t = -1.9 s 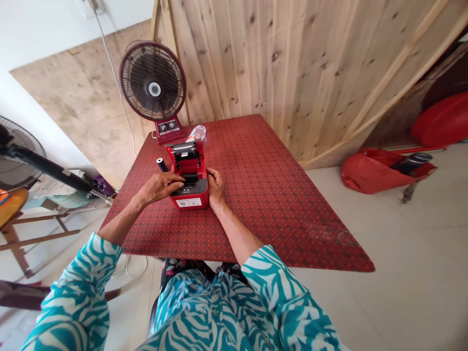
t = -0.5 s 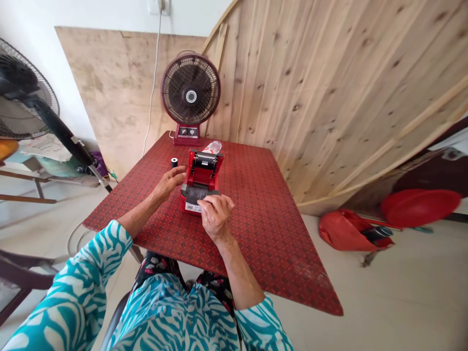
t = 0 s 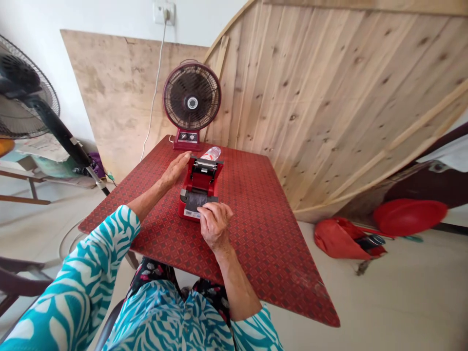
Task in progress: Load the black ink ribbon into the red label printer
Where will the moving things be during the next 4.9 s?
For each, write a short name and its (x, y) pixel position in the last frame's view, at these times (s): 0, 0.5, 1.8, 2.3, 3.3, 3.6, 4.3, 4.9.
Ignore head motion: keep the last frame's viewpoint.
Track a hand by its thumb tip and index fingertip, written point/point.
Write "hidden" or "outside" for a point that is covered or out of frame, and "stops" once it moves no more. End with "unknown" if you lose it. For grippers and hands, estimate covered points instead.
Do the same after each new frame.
black ink ribbon roll: (197, 197) hidden hidden hidden (201, 184) (201, 184) (210, 183) (211, 185)
right hand: (203, 211)/(196, 209) (221, 196)/(220, 190) (222, 196)/(220, 193) (221, 198)/(220, 195) (220, 196)/(216, 190) stops

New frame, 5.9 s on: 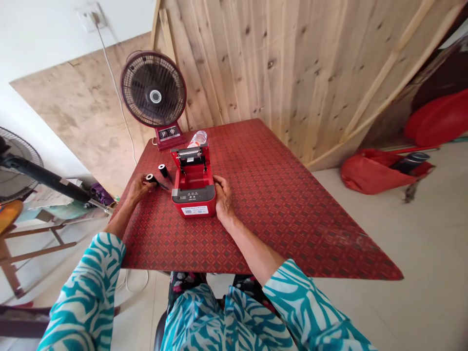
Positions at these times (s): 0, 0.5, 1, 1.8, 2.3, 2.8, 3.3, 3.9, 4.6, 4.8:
black ink ribbon roll: (163, 171) (163, 171) (162, 167) (196, 175) (194, 178) (194, 183) (195, 185) (193, 186) stops
left hand: (156, 183)/(152, 180) (156, 170)/(156, 164) (162, 168)/(159, 165) (192, 181)/(197, 174) (194, 183)/(199, 180) (183, 177)/(185, 177) (190, 188)/(195, 189) (192, 190)/(199, 197) (194, 188)/(196, 189) (193, 196)/(196, 194)

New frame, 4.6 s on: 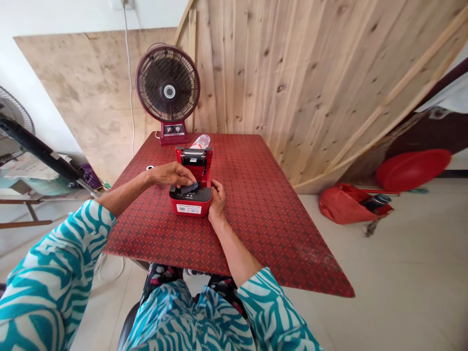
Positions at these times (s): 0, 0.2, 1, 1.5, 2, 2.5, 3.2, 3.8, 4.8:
left hand: (192, 185)/(194, 187) (190, 193)/(193, 192) (188, 208)/(193, 200) (184, 208)/(192, 201) (183, 206)/(190, 205) (185, 214)/(189, 211) (174, 187)/(182, 183) (175, 186)/(183, 187) (176, 190)/(179, 175)
right hand: (211, 187)/(209, 182) (211, 187)/(209, 181) (212, 187)/(210, 181) (216, 146)/(210, 146) (213, 152)/(209, 152) (212, 182)/(202, 185) (214, 189)/(203, 185) (214, 190)/(205, 189) (216, 189)/(215, 185)

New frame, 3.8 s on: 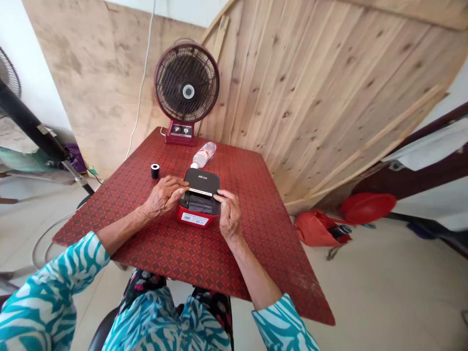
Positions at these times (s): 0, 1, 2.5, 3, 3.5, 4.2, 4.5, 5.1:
black ink ribbon roll: (155, 172) (155, 172) (155, 172) (155, 172) (155, 172) (155, 172) (157, 168) (175, 162)
black ink ribbon roll: hidden hidden (196, 184) (199, 185) (170, 150) (172, 162) stops
left hand: (185, 191)/(190, 193) (183, 195)/(186, 178) (194, 190)/(200, 188) (194, 189)/(200, 187) (170, 156)/(168, 147) (163, 150)/(160, 147) (159, 176)/(157, 167) (172, 160)/(177, 156)

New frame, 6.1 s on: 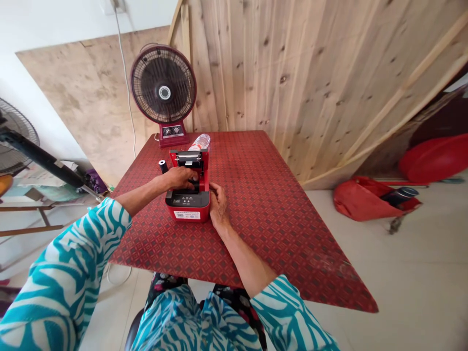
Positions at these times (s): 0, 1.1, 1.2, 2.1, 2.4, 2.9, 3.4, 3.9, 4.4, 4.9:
black ink ribbon roll: (190, 184) (190, 190) (189, 191) (188, 195) (190, 181) stops
left hand: (191, 189)/(196, 185) (187, 189)/(188, 190) (186, 198)/(189, 198) (189, 223)/(189, 220) (171, 197)/(175, 195) (178, 201)/(182, 199) (172, 185)/(173, 173) (170, 190)/(170, 170) (174, 167)/(175, 164) (176, 156)/(177, 146)

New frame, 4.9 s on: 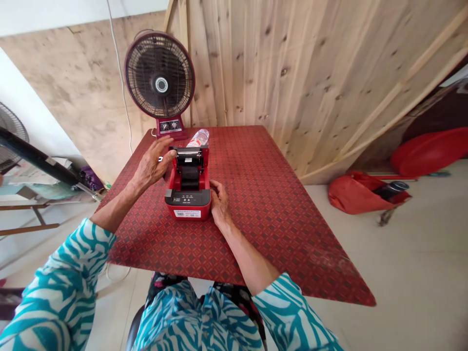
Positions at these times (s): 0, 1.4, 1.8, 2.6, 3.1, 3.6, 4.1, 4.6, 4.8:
black ink ribbon roll: (190, 177) (191, 180) (193, 180) (192, 178) (191, 185) (190, 182) (187, 191) stops
left hand: (175, 153)/(175, 142) (186, 183)/(191, 179) (190, 183)/(196, 169) (186, 170)/(195, 169) (190, 174)/(191, 180) (186, 173)/(184, 179) (190, 192)/(192, 191) (183, 225)/(188, 218) (167, 169)/(169, 158)
right hand: (210, 188)/(207, 182) (217, 182)/(211, 179) (216, 184)/(209, 181) (213, 184)/(207, 181) (213, 185)/(207, 182) (212, 185)/(206, 181) (212, 186)/(207, 182) (194, 210)/(188, 208) (194, 211)/(186, 207)

